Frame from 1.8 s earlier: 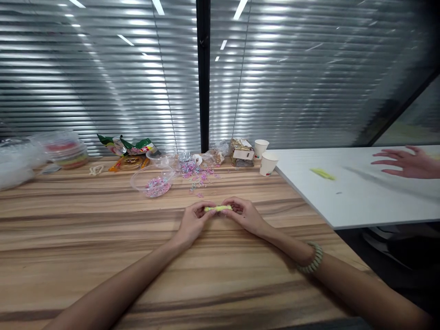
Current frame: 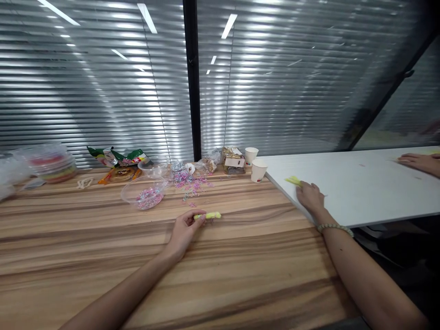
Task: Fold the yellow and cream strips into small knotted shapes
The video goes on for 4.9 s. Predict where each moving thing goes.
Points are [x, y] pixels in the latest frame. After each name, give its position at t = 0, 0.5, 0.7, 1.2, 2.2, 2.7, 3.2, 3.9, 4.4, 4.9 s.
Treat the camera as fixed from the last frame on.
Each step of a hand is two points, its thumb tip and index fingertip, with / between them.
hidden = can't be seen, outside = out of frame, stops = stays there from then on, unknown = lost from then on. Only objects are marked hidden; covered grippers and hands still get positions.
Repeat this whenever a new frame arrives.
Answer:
folded yellow strip: [208, 215] [208, 216] [208, 219] [205, 219] outside hidden hidden hidden hidden hidden
folded yellow strip: [295, 182] [286, 184] [286, 184] [235, 191] [228, 199] [228, 197] [224, 205] [203, 224] stops
right hand: [299, 187]/[300, 183] [293, 188]/[292, 188] [294, 187]/[292, 188] [246, 194]/[245, 197] [239, 199]/[237, 201] [236, 201]/[236, 200] [234, 205]/[232, 208] [215, 221]/[214, 220] [216, 217]/[212, 213] [215, 217]/[212, 213]

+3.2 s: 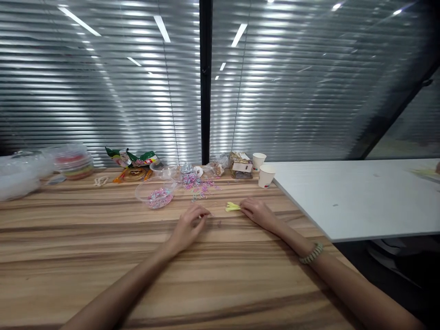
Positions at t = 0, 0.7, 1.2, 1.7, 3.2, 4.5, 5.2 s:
folded yellow strip: [234, 207] [218, 222] [219, 220] [219, 221] [218, 216] [218, 222] [219, 226]
left hand: [206, 218]/[213, 216] [216, 222]/[215, 221] [214, 221]/[213, 219] [213, 220]/[213, 215] [213, 223]/[212, 213] [213, 226]/[212, 222] [211, 228]/[212, 228]
right hand: [242, 208]/[240, 211] [223, 222]/[222, 222] [225, 219]/[220, 214] [224, 218]/[220, 215] [225, 225]/[222, 213] [225, 226]/[222, 222] [225, 228]/[223, 226]

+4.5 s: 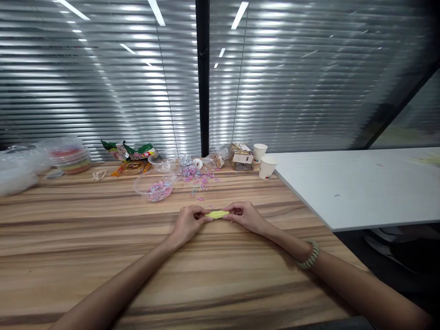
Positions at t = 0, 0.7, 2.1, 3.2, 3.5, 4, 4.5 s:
folded yellow strip: [218, 214] [219, 219] [219, 222] [226, 201] [227, 199] [226, 200] [222, 202]
left hand: [212, 218]/[212, 214] [211, 221]/[212, 220] [215, 224]/[216, 227] [212, 214]/[220, 213] [215, 224]/[229, 216] [212, 221]/[222, 220] [216, 218]/[222, 216]
right hand: [224, 218]/[222, 214] [225, 220]/[222, 219] [224, 225]/[216, 221] [229, 206]/[226, 210] [231, 204]/[228, 209] [230, 204]/[231, 214] [225, 208]/[226, 219]

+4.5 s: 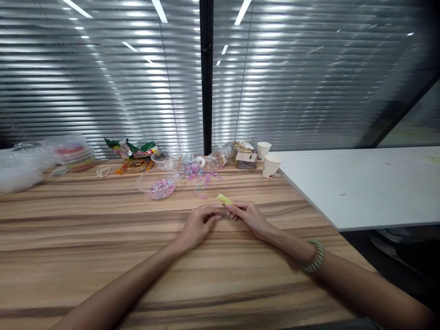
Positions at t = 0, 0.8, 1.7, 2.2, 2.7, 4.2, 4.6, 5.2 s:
folded yellow strip: [225, 201] [220, 212] [220, 211] [221, 211] [221, 210] [221, 213] [220, 217] [218, 244]
left hand: [220, 217]/[226, 214] [221, 217]/[222, 211] [221, 218]/[222, 209] [220, 218]/[219, 204] [218, 216]/[218, 199] [222, 219]/[225, 215] [216, 216]/[219, 205] [215, 208]/[214, 207]
right hand: [228, 207]/[230, 217] [226, 217]/[217, 218] [225, 217]/[216, 219] [226, 217]/[216, 218] [226, 215]/[217, 216] [227, 220]/[216, 220] [226, 223]/[220, 231] [225, 246]/[216, 246]

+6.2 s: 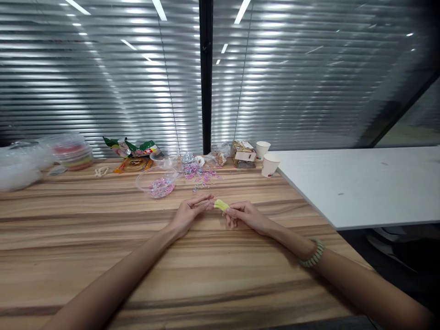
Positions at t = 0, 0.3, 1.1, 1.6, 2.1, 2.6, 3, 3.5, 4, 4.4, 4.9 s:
folded yellow strip: [222, 205] [221, 207] [221, 212] [221, 213] [220, 215] [220, 216] [220, 212] [226, 203] [224, 208] [222, 212] [222, 211]
left hand: [210, 205]/[212, 195] [215, 212]/[215, 199] [217, 217]/[221, 206] [218, 218]/[222, 208] [214, 215]/[221, 213] [215, 218]/[222, 215] [220, 217]/[224, 217] [220, 221]/[223, 221] [215, 210]/[217, 219] [213, 209]/[220, 213] [214, 207]/[218, 211]
right hand: [227, 210]/[228, 223] [226, 211]/[233, 224] [227, 214]/[234, 225] [228, 213]/[237, 224] [226, 217]/[229, 227] [222, 219]/[223, 229] [225, 214]/[225, 225] [229, 206]/[233, 216] [227, 210]/[230, 221] [227, 213]/[223, 219] [231, 212]/[225, 213]

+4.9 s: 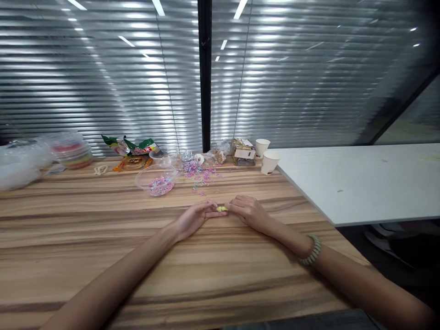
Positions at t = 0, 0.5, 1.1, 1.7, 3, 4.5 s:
left hand: [214, 204]/[218, 209] [214, 204]/[221, 209] [213, 200]/[208, 197] [222, 215]/[224, 208] [224, 216]/[222, 205] [220, 211]/[223, 211]
right hand: [231, 210]/[225, 211] [231, 211]/[223, 211] [230, 210]/[222, 213] [226, 214]/[219, 213] [223, 214]/[225, 224] [225, 208]/[225, 219]

